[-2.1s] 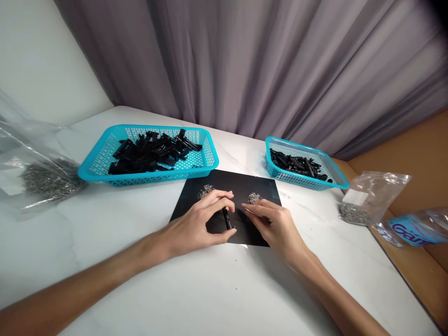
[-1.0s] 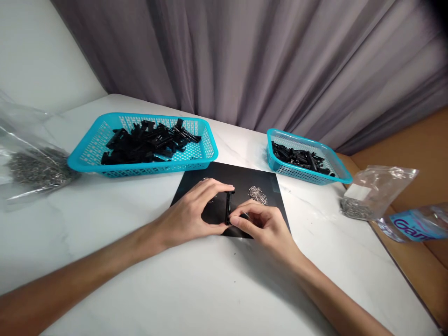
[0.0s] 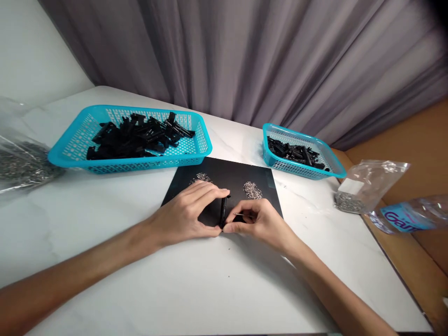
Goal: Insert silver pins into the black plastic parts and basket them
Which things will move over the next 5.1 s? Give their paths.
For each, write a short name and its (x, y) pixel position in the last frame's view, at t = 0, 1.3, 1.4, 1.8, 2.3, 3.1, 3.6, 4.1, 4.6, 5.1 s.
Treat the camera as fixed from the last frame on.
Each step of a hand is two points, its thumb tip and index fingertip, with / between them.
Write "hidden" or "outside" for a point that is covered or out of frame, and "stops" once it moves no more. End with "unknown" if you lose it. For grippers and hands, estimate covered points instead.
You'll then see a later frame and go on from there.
black plastic part: (223, 213) (215, 205) (214, 202) (216, 197) (216, 194) (218, 199) (222, 205) stops
small silver metal tool: (239, 218) (225, 219) (224, 216) (285, 193) (284, 203) (269, 206) (284, 208) (269, 212) hidden hidden
left hand: (218, 217)/(230, 197) (215, 214)/(219, 190) (215, 213)/(219, 189) (219, 210)/(217, 183) (220, 207)/(216, 182) (221, 213)/(220, 186) (223, 220)/(226, 191) stops
right hand: (221, 227)/(229, 226) (236, 213)/(225, 220) (234, 216)/(224, 222) (273, 178)/(261, 179) (268, 202)/(263, 204) (262, 217)/(253, 209) (264, 203)/(257, 200) (255, 208)/(246, 206) (263, 204)/(248, 200) (251, 192)/(241, 196)

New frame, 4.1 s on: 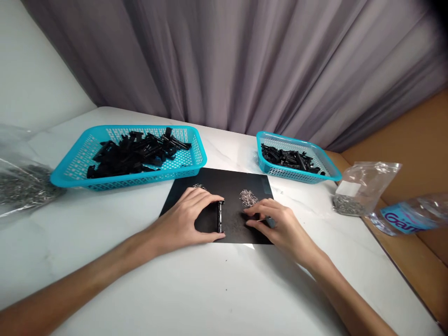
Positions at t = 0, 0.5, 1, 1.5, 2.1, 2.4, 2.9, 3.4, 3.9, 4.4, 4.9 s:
right hand: (252, 218)/(244, 215) (260, 212)/(245, 210) (247, 202)/(237, 206) (229, 201)/(224, 203) (229, 203)/(224, 207) (229, 203)/(224, 209) (229, 200)/(226, 201) (229, 202)/(224, 203) (226, 202)/(223, 204) (233, 210)/(221, 206) (231, 206)/(224, 207)

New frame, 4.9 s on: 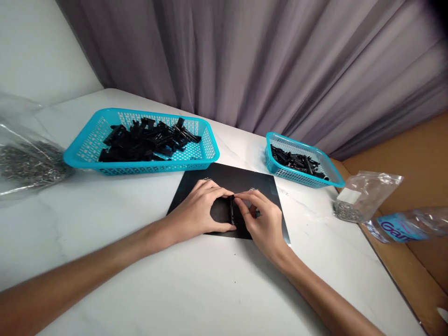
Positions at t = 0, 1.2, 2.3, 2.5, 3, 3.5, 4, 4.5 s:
right hand: (241, 200)/(234, 201) (235, 195)/(240, 196) (249, 201)/(244, 204) (247, 199)/(244, 195) (246, 195)/(241, 194) (243, 194)/(241, 198) stops

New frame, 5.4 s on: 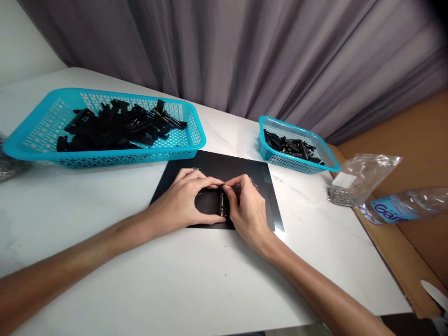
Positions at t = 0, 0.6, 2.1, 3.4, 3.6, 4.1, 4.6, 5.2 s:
black plastic part: (221, 202) (221, 201) (221, 202) (221, 205) (220, 204) (222, 204) (222, 203) (260, 210)
small silver metal tool: hidden hidden hidden (233, 197) (232, 188) (230, 189) (236, 183) (293, 155)
left hand: (222, 219)/(222, 186) (223, 218)/(224, 187) (223, 220)/(224, 187) (221, 224)/(222, 189) (222, 224)/(222, 189) (222, 223)/(223, 189) (220, 222)/(222, 188) (137, 126)/(132, 124)
right hand: (231, 187)/(229, 190) (232, 191)/(228, 194) (226, 180)/(228, 190) (246, 198)/(241, 203) (247, 189)/(237, 188) (244, 187)/(232, 189) (242, 184)/(240, 189) (292, 153)/(292, 158)

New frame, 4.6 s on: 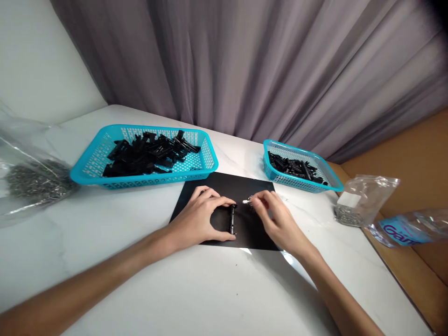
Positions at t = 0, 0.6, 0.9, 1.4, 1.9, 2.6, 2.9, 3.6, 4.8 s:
black plastic part: (232, 219) (270, 228) (293, 233) (341, 244) (337, 236) hidden hidden hidden hidden
black plastic part: hidden hidden hidden hidden hidden hidden hidden (155, 117) (215, 204)
small silver metal tool: (248, 202) (299, 175) (313, 177) (338, 213) (348, 246) (312, 166) (295, 176) (239, 209) hidden
left hand: (233, 238)/(234, 205) (168, 154)/(164, 152) (164, 152)/(156, 151) (192, 151)/(194, 144) (194, 152)/(190, 153) (170, 150)/(157, 143) (171, 163)/(165, 151) (182, 127)/(166, 130) (229, 188)/(229, 183)
right hand: (253, 203)/(251, 207) (298, 174)/(299, 177) (315, 178)/(310, 169) (322, 206)/(323, 209) (336, 239)/(332, 232) (308, 159)/(308, 159) (234, 173)/(231, 162) (232, 206)/(227, 200) (221, 219)/(215, 216)

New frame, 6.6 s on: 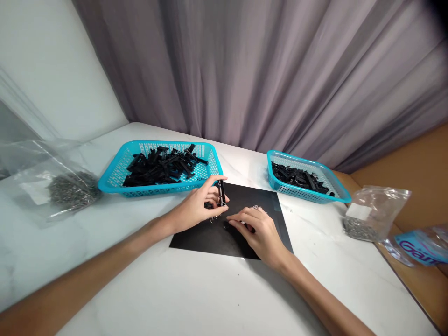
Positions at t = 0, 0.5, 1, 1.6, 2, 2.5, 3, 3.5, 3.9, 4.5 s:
black plastic part: (222, 193) (228, 206) (223, 216) (233, 210) (232, 213) (228, 209) (229, 211) (230, 215) (231, 226) (232, 211)
left hand: (229, 209)/(229, 182) (233, 223)/(233, 192) (243, 227)/(231, 203) (236, 220)/(242, 198) (237, 233)/(241, 195) (231, 223)/(238, 191) (232, 227)/(242, 194) (233, 232)/(244, 197) (234, 239)/(247, 213) (230, 226)/(239, 196)
right hand: (233, 219)/(228, 222) (241, 215)/(236, 208) (240, 214)/(239, 216) (240, 212)/(238, 214) (244, 208)/(243, 209) (233, 220)/(232, 224) (234, 222)/(231, 227) (236, 229)/(231, 238) (229, 238)/(234, 238) (238, 228)/(236, 220)

